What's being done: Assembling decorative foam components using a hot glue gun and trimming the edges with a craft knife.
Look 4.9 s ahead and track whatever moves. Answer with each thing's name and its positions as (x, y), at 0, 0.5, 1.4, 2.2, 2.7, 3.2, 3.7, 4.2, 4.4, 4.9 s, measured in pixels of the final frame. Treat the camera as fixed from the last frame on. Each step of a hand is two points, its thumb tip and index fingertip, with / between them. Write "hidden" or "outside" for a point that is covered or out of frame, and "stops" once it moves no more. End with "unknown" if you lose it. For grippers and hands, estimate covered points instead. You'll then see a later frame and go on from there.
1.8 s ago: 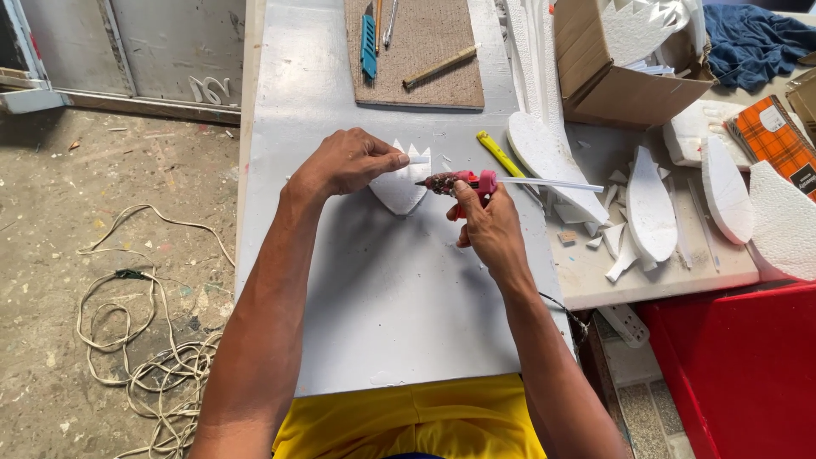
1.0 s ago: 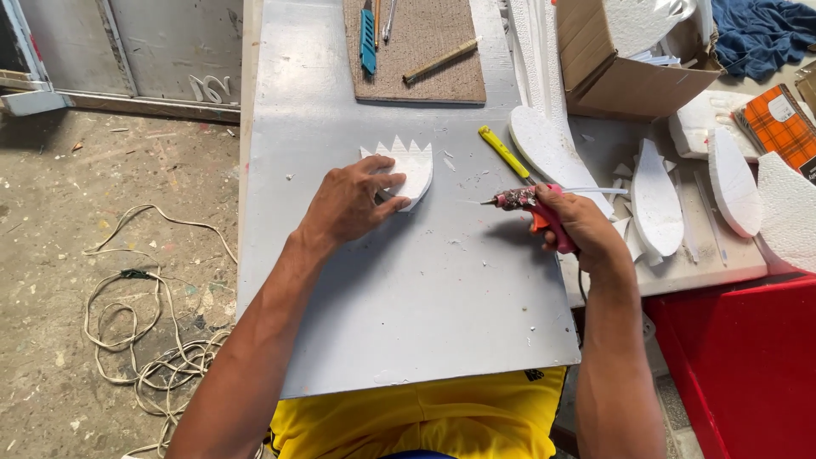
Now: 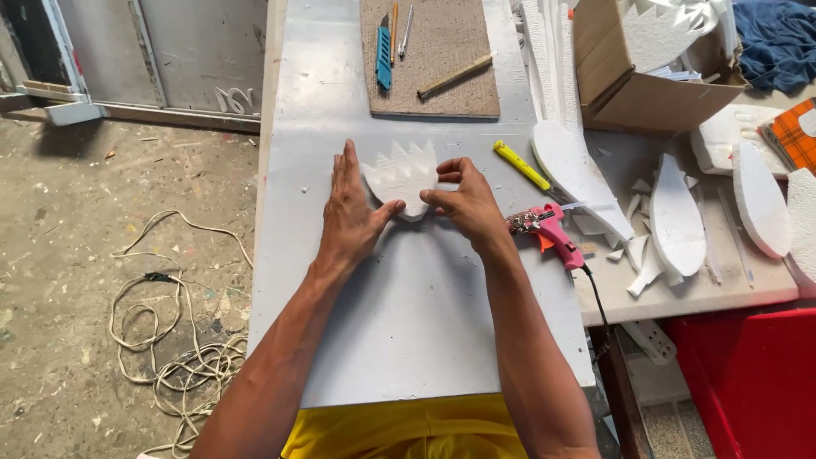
white zigzag-edged layered foam piece: (403, 180) (407, 155) (403, 153) (398, 144) stops
left hand: (405, 206)/(350, 144) (385, 167)/(378, 147) (394, 167)/(384, 149) (369, 156)/(374, 145) (366, 155)/(373, 141) (369, 153)/(372, 136) (369, 159)/(371, 145) (360, 156)/(365, 144) stops
right hand: (422, 195)/(442, 170) (425, 178)/(433, 152) (425, 164)/(424, 152) (421, 174)/(420, 158) stops

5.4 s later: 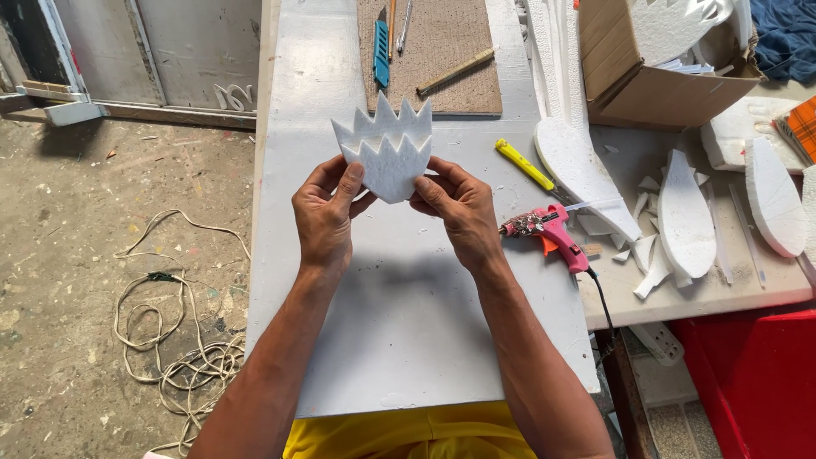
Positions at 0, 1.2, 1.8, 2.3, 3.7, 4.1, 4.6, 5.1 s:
white zigzag-edged layered foam piece: (386, 150) (390, 160) (355, 154) (396, 172) (416, 169) (423, 171) (415, 173) (404, 167)
pink hot glue gun: (546, 229) (546, 229) (546, 229) (547, 218) (633, 208) stops
yellow craft knife: (524, 164) (524, 164) (524, 164) (524, 164) (524, 164) (511, 151) (490, 172) (486, 164)
left hand: (358, 163)/(356, 153) (378, 170)/(373, 169) (349, 161)/(345, 163) (390, 175)/(386, 179) (415, 166)/(407, 172) (422, 168)/(411, 172) (413, 172)/(399, 173) (399, 166)/(387, 162)
right hand: (417, 178)/(418, 159) (404, 181)/(406, 178) (388, 205)/(386, 213) (510, 230)/(510, 223) (556, 184)/(559, 171) (509, 174)/(519, 160) (504, 186)/(492, 171) (492, 178)/(468, 176)

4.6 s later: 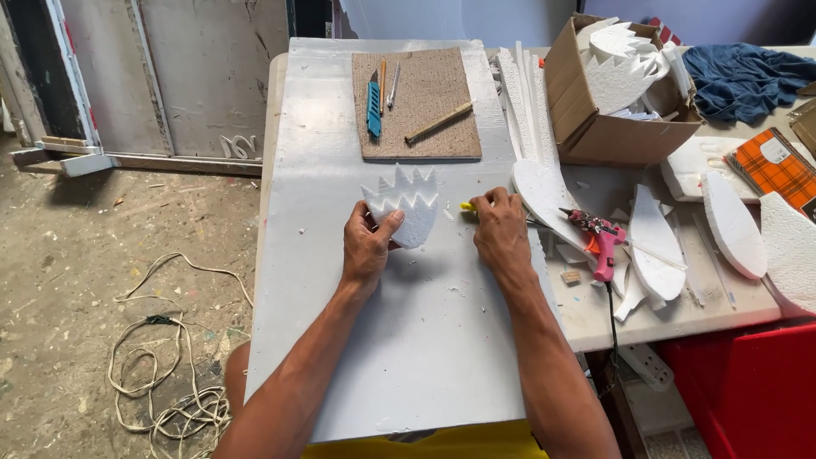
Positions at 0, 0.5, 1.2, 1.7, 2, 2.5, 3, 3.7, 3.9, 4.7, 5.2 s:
white zigzag-edged layered foam piece: (404, 209) (394, 204) (387, 205) (387, 205) (381, 206) (384, 206) (386, 207) (380, 205) stops
yellow craft knife: (472, 207) (462, 199) (454, 208) (449, 201) (451, 202) (443, 210) (436, 209) (431, 212) (431, 212) (429, 192) (430, 188)
left hand: (402, 208)/(391, 209) (390, 203)/(380, 200) stops
right hand: (487, 219)/(475, 206) (471, 211)/(451, 210) (441, 232)/(448, 205) (445, 215)/(439, 214) (446, 214)/(439, 212) (438, 222)/(433, 217) (434, 224)/(432, 214) (430, 231)/(429, 212) (430, 228)/(429, 211) (430, 211)/(429, 193) (429, 207)/(429, 187)

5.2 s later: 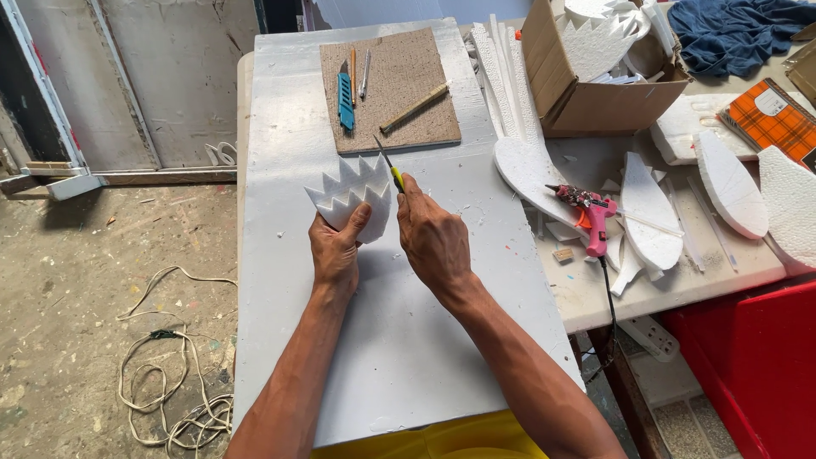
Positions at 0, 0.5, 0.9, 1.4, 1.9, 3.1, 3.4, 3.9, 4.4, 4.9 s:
white zigzag-edged layered foam piece: (353, 200) (352, 201) (351, 201) (351, 200) (347, 200) (341, 198) stops
yellow craft knife: (396, 179) (394, 185) (394, 186) (394, 192) (392, 201) (386, 206) (387, 218) (385, 218) (383, 224) (382, 228)
left hand: (369, 200)/(352, 195) (368, 201)/(350, 196) (368, 200)/(350, 194) (365, 200)/(347, 195) (361, 199)/(344, 195) (356, 198)/(338, 192) stops
right hand: (401, 198)/(401, 178) (400, 201)/(400, 185) (400, 204)/(401, 188) (400, 209)/(400, 196) (399, 218)/(398, 208) (393, 224)/(393, 215) (394, 234)/(394, 225) (391, 234)/(392, 227) (390, 240)/(391, 234) (390, 247)/(392, 239)

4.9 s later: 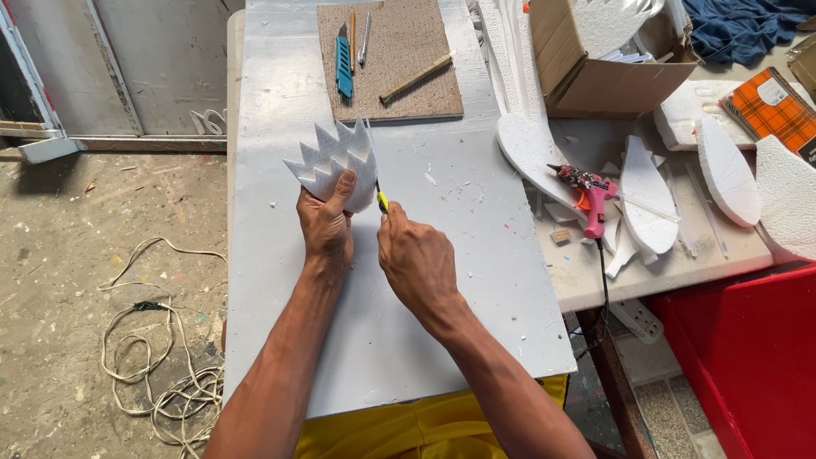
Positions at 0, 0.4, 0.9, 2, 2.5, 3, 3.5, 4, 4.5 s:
yellow craft knife: (383, 201) (377, 209) (394, 214) (379, 167) (380, 173) (378, 174) (376, 177) (375, 188) (375, 201)
right hand: (390, 221)/(391, 214) (385, 231)/(387, 224) (398, 232)/(402, 226) (387, 185)/(388, 174) (389, 192)/(389, 181) (385, 194)/(387, 183) (382, 196)/(384, 190) (382, 205)/(384, 203) (381, 222)/(384, 217)

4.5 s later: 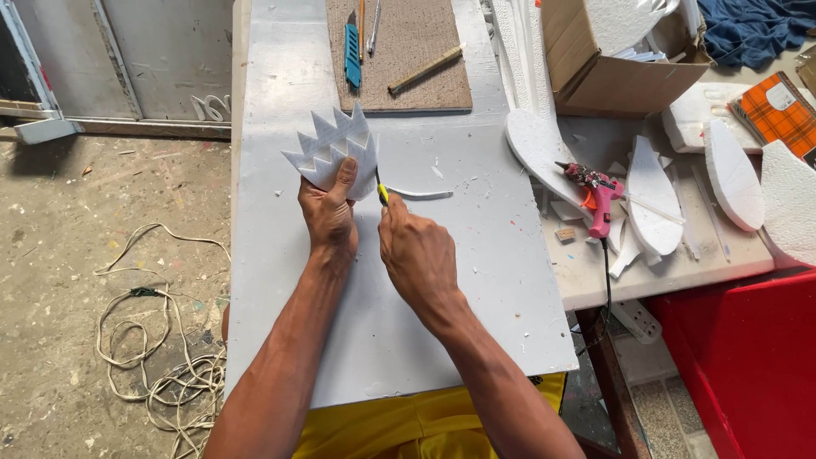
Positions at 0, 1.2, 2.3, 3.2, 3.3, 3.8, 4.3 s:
white zigzag-edged layered foam piece: (335, 156) (329, 152) (353, 156) (343, 150) (345, 146) (364, 148) (357, 178)
yellow craft knife: (383, 193) (374, 219) (408, 172) (430, 156) (419, 173) (430, 150) (425, 157)
left hand: (353, 155)/(330, 146) (343, 151)/(323, 144) (368, 157)/(355, 147) (347, 157)/(338, 151) (353, 156)/(341, 149) (377, 165)/(361, 145) (368, 178)/(345, 154)
right hand: (389, 215)/(391, 209) (381, 239)/(383, 232) (398, 165)/(394, 141) (426, 166)/(424, 159) (416, 184)/(417, 170) (408, 162)/(422, 148) (402, 177)/(418, 151)

